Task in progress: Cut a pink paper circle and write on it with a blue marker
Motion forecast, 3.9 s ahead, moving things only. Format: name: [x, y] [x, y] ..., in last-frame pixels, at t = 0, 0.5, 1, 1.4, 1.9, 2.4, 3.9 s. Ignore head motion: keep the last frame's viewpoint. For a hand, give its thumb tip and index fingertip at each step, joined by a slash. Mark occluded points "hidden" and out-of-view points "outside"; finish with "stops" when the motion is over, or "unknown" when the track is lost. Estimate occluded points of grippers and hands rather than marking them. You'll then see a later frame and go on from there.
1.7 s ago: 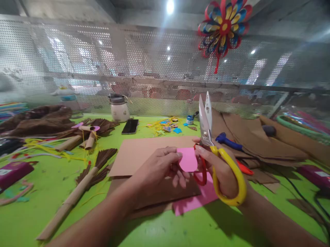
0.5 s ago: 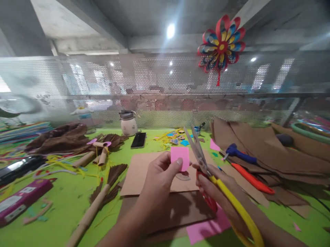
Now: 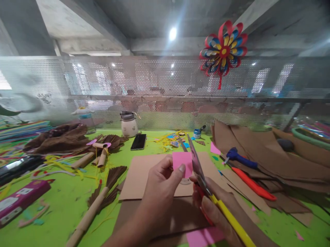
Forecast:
scissors with yellow and red handles: [206, 191] [206, 191] [205, 189] [205, 189] [205, 190] [206, 190] [210, 182]
left hand: [188, 165]/[191, 164] [188, 164]/[193, 165] [188, 164]/[193, 165] [187, 164]/[192, 163] [184, 163]/[187, 166] [182, 162]/[183, 168] [184, 161]/[183, 167]
right hand: [199, 194]/[188, 183] [197, 191]/[188, 183] [201, 192]/[189, 184] [203, 190]/[189, 184] [203, 190]/[189, 185] [203, 192]/[189, 186] [203, 180]/[196, 180]

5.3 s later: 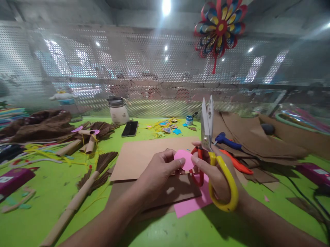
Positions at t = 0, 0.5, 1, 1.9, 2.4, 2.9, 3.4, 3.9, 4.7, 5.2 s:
scissors with yellow and red handles: [209, 151] [189, 170] [189, 170] [189, 170] [187, 170] stops
small pink paper circle: [184, 160] [164, 141] [166, 144] [167, 144] [166, 144] [165, 144] [163, 143] [161, 143] [158, 143] [158, 143]
left hand: [187, 158]/[186, 162] [165, 139]/[168, 142] [169, 141]/[170, 146] [169, 143]/[172, 146] [167, 142]/[170, 146] [165, 141]/[170, 144] [165, 140]/[170, 141] [162, 139]/[167, 142] [161, 138]/[164, 141] [160, 138]/[162, 143]
right hand: [192, 154]/[192, 145] [179, 168]/[172, 162] [182, 170]/[174, 165] [182, 170]/[173, 164] [183, 171]/[174, 166] [183, 169]/[174, 168] [183, 171]/[175, 170] [181, 172]/[174, 172] [180, 174]/[174, 175] [180, 175]/[175, 176]

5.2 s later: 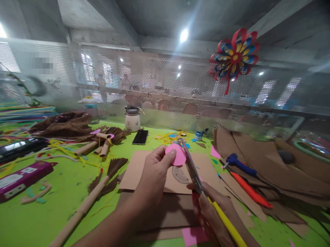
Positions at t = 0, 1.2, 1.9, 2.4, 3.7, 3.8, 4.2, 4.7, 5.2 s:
scissors with yellow and red handles: [201, 190] [202, 189] [230, 180] [229, 174] [232, 171] [230, 175] [213, 182] [205, 189] [205, 190]
small pink paper circle: [176, 155] [175, 155] [195, 175] [205, 178] [202, 178] [201, 179] [186, 165] [183, 163] [183, 164]
left hand: [179, 150]/[179, 156] [178, 150]/[178, 153] [194, 166]/[195, 178] [213, 192]/[210, 162] [205, 173]/[202, 179] [205, 172]/[201, 177] [194, 158]/[191, 163] [190, 158]/[189, 162] [189, 158]/[188, 164]
right hand: [196, 192]/[187, 193] [197, 185]/[189, 188] [212, 179]/[210, 163] [211, 173]/[210, 160] [213, 173]/[213, 161] [210, 175]/[210, 163] [201, 180]/[193, 173] [197, 193]/[186, 179] [196, 194]/[187, 180]

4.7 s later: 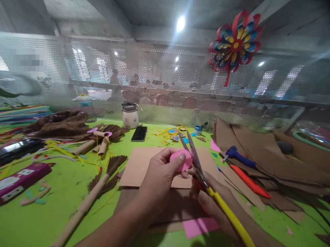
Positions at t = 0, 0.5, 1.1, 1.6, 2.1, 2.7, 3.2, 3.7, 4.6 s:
small pink paper circle: [181, 160] [182, 161] [181, 161] [180, 161] [178, 161] [175, 160] stops
left hand: [189, 154]/[188, 158] [188, 155]/[187, 160] [187, 154]/[187, 160] [187, 154]/[186, 161] [187, 155]/[185, 161] [185, 156]/[183, 160] [183, 154]/[181, 160] [183, 154]/[181, 160] [181, 153]/[180, 161]
right hand: [196, 189]/[186, 174] [195, 190]/[186, 175] [195, 190]/[186, 176] [197, 190]/[187, 179] [196, 191]/[187, 181] [196, 192]/[188, 185] [196, 192]/[188, 186] [196, 192]/[189, 186] [197, 179]/[192, 180]

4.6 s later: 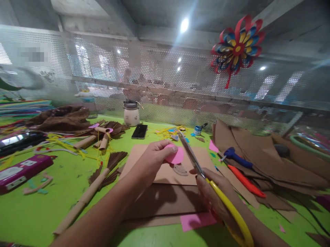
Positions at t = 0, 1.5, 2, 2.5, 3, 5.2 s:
scissors with yellow and red handles: [203, 176] [232, 163] [230, 161] [227, 160] [226, 163] hidden
small pink paper circle: [174, 154] [201, 170] [201, 170] [198, 168] [199, 169] [180, 161]
left hand: [181, 149]/[179, 157] [189, 158]/[199, 175] [199, 165]/[196, 174] [199, 169]/[191, 175] [200, 169]/[193, 175] [189, 155]/[187, 164]
right hand: [195, 174]/[190, 176] [212, 165]/[213, 150] [211, 165]/[211, 150] [210, 161]/[208, 150] [208, 168]/[206, 151] unknown

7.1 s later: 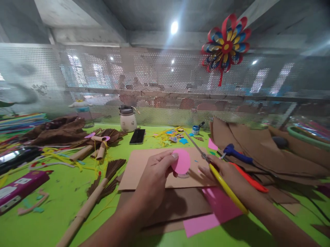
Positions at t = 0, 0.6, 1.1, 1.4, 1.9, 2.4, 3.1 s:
scissors with yellow and red handles: [208, 161] [211, 163] [211, 168] stops
small pink paper circle: [181, 161] [186, 160] [187, 162] [193, 172] [196, 172] [195, 172] [189, 172]
left hand: [179, 155]/[179, 169] [187, 161]/[188, 157] [186, 165]/[185, 152] [192, 174]/[195, 165] [200, 184]/[200, 164] [197, 178]/[193, 157] [188, 171]/[186, 173]
right hand: [203, 165]/[201, 165] [210, 167]/[211, 161] [210, 162]/[210, 158] [197, 168]/[199, 174] [197, 170]/[202, 175] [197, 167]/[201, 174] [205, 157]/[207, 165]

